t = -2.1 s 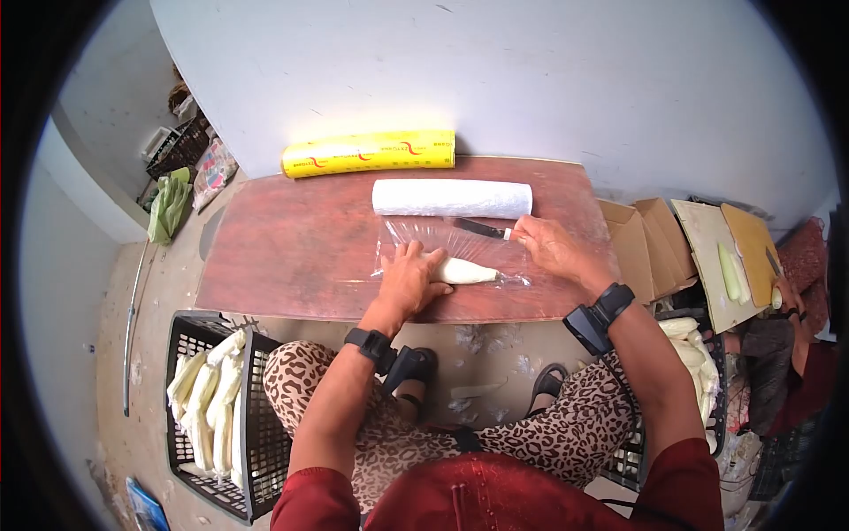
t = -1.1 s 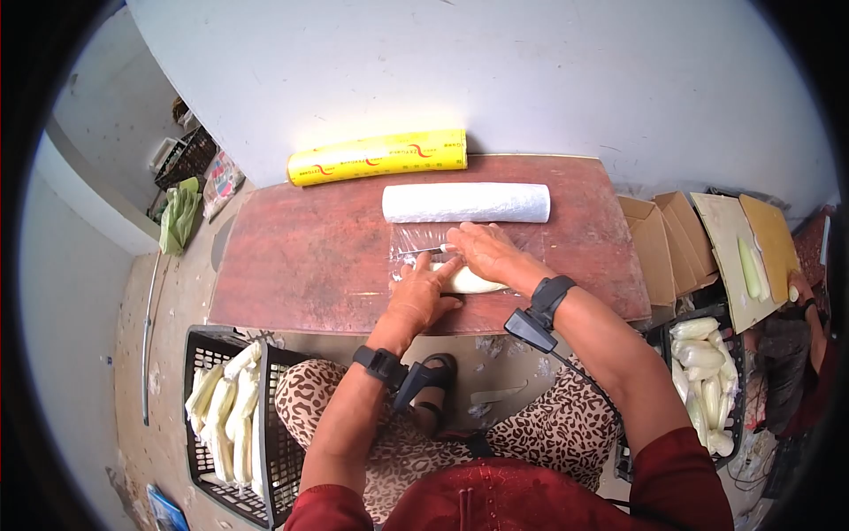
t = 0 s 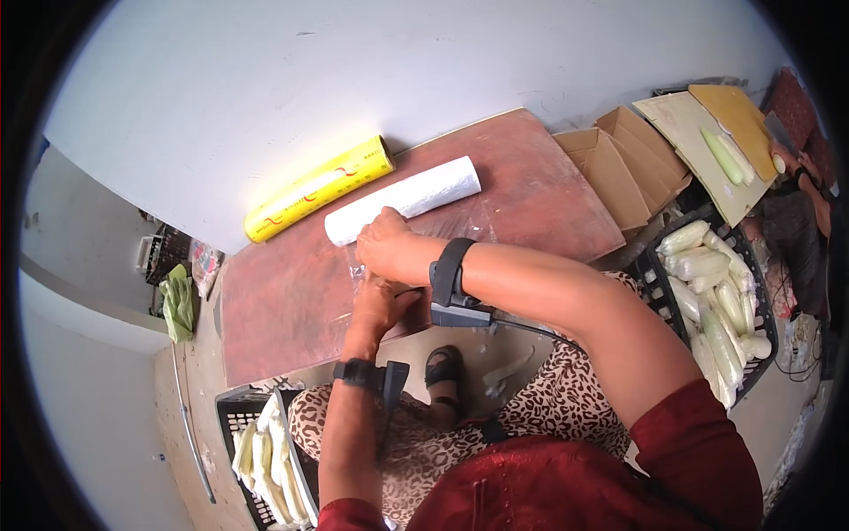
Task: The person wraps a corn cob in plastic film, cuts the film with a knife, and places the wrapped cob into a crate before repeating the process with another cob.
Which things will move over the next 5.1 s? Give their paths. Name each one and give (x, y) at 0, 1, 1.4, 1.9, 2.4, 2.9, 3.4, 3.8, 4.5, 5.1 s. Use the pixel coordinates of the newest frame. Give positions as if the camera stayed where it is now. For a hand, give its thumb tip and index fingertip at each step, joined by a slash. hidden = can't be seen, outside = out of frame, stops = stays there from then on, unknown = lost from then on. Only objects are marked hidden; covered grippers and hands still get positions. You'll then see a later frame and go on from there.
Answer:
pale corn cob in clear film: hidden (420, 270) (424, 269) (422, 270) (418, 274) (417, 291) (421, 295) (420, 296) (422, 308) (440, 363)
knife with orange handle: hidden (569, 202) (560, 215) (554, 214) (547, 213) stops
left hand: (412, 297)/(407, 267) (413, 295)/(404, 259) (416, 294)/(406, 258) (418, 293)/(406, 259) (414, 294)/(395, 261) (414, 311)/(394, 282) (418, 314)/(399, 282) (425, 315)/(402, 287) (434, 323)/(406, 299) (445, 380)/(434, 356)
right hand: (382, 258)/(381, 257) (581, 199)/(577, 198) (567, 219)/(571, 216) (490, 243)/(484, 223) (442, 285)/(437, 261) (439, 304)/(438, 279) (434, 309)/(441, 289) (430, 298)/(441, 281) (397, 223)/(382, 191) (413, 212)/(402, 186)

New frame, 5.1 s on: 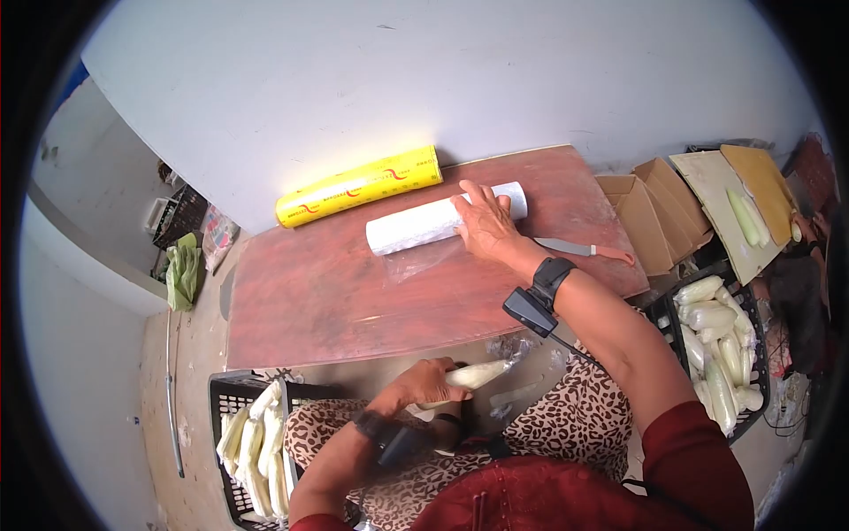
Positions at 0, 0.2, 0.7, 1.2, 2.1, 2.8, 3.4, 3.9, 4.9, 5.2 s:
pale corn cob in clear film: (464, 378) (446, 333) (449, 287) (464, 294) (475, 287) (476, 292) (485, 305) (483, 320) (492, 331) (480, 324)
left hand: (469, 396)/(457, 371) (451, 357)/(447, 342) (450, 315)/(462, 298) (476, 316)/(476, 306) (498, 306)/(479, 283) (500, 307)/(480, 275) (490, 302)/(504, 283) (499, 332)/(511, 311) (509, 346)/(518, 329) (492, 336)/(502, 317)
right hand: (463, 227)/(457, 200) (487, 205)/(493, 185) (471, 285)/(438, 265) (472, 276)/(445, 259) (508, 209)/(499, 214) (516, 208)/(510, 212) (502, 219)/(496, 223) (512, 211)/(504, 221) (538, 194)/(528, 201) (567, 170)/(539, 191)

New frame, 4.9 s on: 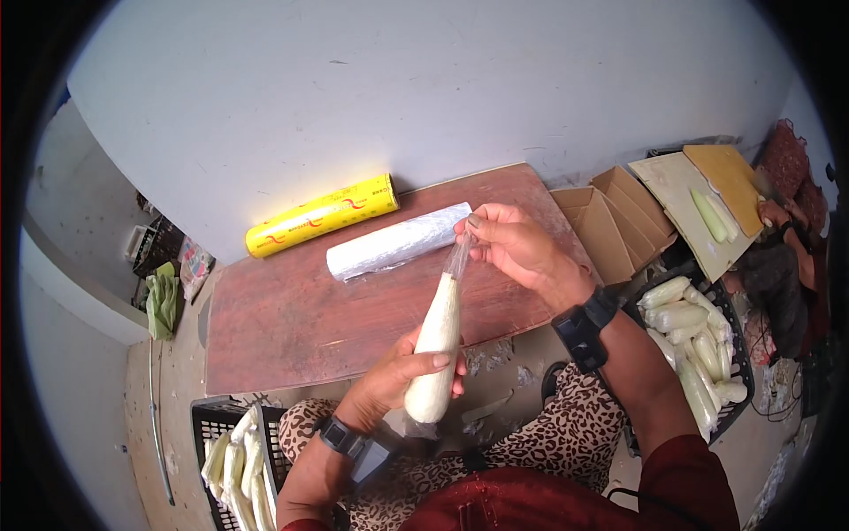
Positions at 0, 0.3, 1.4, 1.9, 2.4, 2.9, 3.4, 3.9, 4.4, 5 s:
pale corn cob in clear film: (435, 348) (423, 342) (433, 355) (437, 340) (444, 341) (419, 327) (435, 321) (442, 325) (444, 330) (446, 333)
left hand: (449, 362)/(462, 345) (432, 353)/(447, 335) (429, 356)/(464, 343) (441, 355)/(461, 327) (442, 348)/(467, 322) (430, 332)/(429, 298) (449, 345)/(421, 296) (458, 348)/(451, 324) (449, 344)/(454, 317) (454, 338)/(458, 321)
right hand: (475, 215)/(466, 223) (502, 190)/(479, 212) (457, 268)/(442, 269) (455, 238)/(449, 252) (455, 226)/(451, 239) (487, 198)/(474, 232) (448, 258)/(451, 271) (454, 237)/(450, 248) (454, 235)/(449, 242) (450, 245)/(446, 250)

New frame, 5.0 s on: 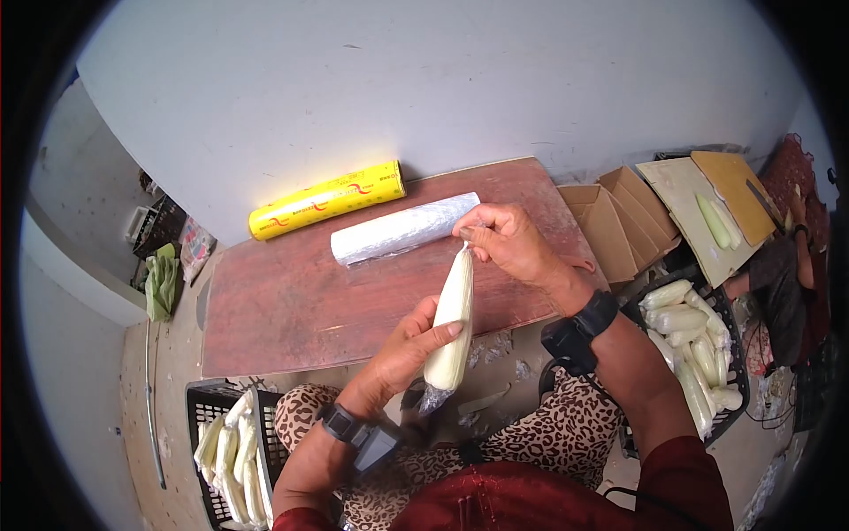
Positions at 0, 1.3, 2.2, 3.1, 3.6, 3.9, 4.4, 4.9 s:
pale corn cob in clear film: (452, 320) (460, 322) (462, 331) (443, 342) (439, 346) (434, 350) (379, 286) (336, 283)
left hand: (460, 325)/(464, 309) (453, 308)/(470, 300) (452, 314)/(479, 308) (434, 285)/(466, 288) (435, 285)/(456, 292) (425, 279)/(440, 298) (318, 222)/(326, 230) (273, 241)/(276, 244)
right hand: (460, 232)/(456, 237) (456, 233)/(450, 237) (448, 239)/(444, 242) (436, 256)/(433, 258) (430, 264)/(430, 265) (426, 260)/(423, 263) (414, 269)/(382, 286) (403, 288)/(398, 288)

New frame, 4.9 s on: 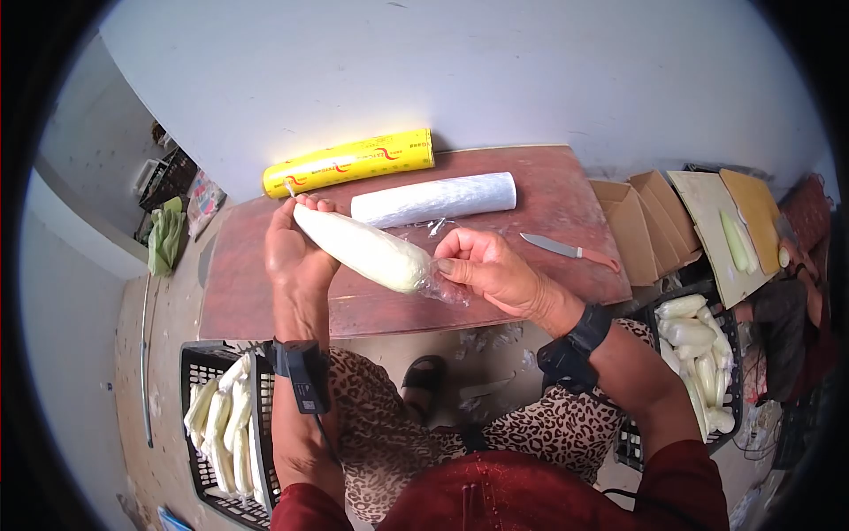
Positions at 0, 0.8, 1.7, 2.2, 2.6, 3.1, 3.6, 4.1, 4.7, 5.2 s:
pale corn cob in clear film: (363, 251) (342, 241) (329, 240) (357, 242) (356, 239) (345, 270) (352, 261) (374, 216) (396, 211) (382, 204)
left hand: (295, 198)/(299, 202) (274, 212)/(280, 211) (265, 218)/(268, 216) (287, 211)/(293, 209) (275, 201)/(282, 202) (244, 200)/(251, 219) (256, 205)/(268, 222) (273, 190)/(308, 169) (348, 187)/(393, 193) (363, 186)/(381, 179)
right hand: (441, 265)/(433, 264) (462, 231)/(475, 229) (466, 266)/(479, 222) (438, 270)/(435, 224) (440, 256)/(437, 263) (432, 291)/(430, 306) (431, 280)/(424, 289) (461, 238)/(451, 243) (458, 237)/(458, 243) (457, 226)/(447, 231)

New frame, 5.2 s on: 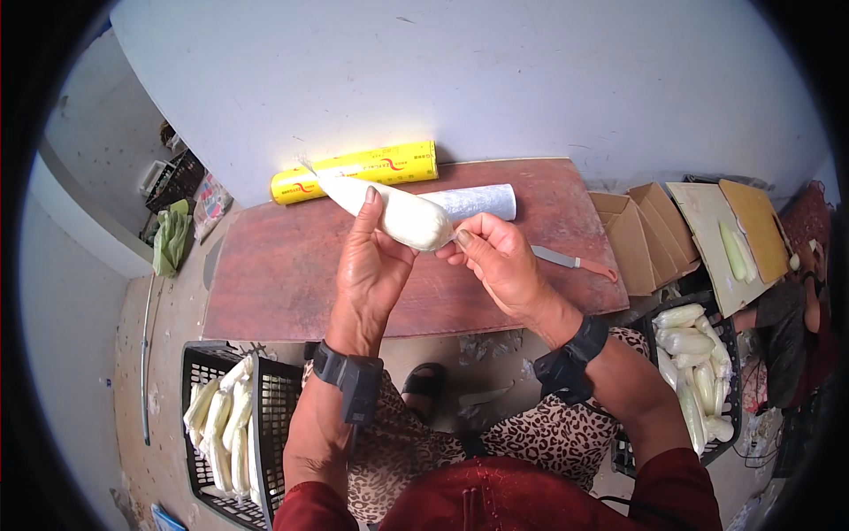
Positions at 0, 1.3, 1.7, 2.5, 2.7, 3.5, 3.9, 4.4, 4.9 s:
pale corn cob in clear film: (387, 211) (405, 205) (397, 212) (396, 219) (398, 218) (402, 222) (395, 216) (390, 216) (389, 220)
left hand: (370, 193)/(387, 187) (381, 182)/(408, 181) (366, 182)/(403, 188) (353, 189)/(404, 196) (359, 190)/(404, 196) (367, 192)/(405, 198) (354, 188)/(398, 192) (347, 187)/(391, 190) (352, 192)/(389, 193)
right hand: (458, 233)/(448, 238) (456, 229)/(450, 242) (447, 251)/(445, 257) (448, 255)/(447, 252) (448, 258)/(442, 254) (448, 248)/(453, 251) (446, 246)/(445, 256) (446, 256)/(441, 247) (438, 262)/(430, 253)

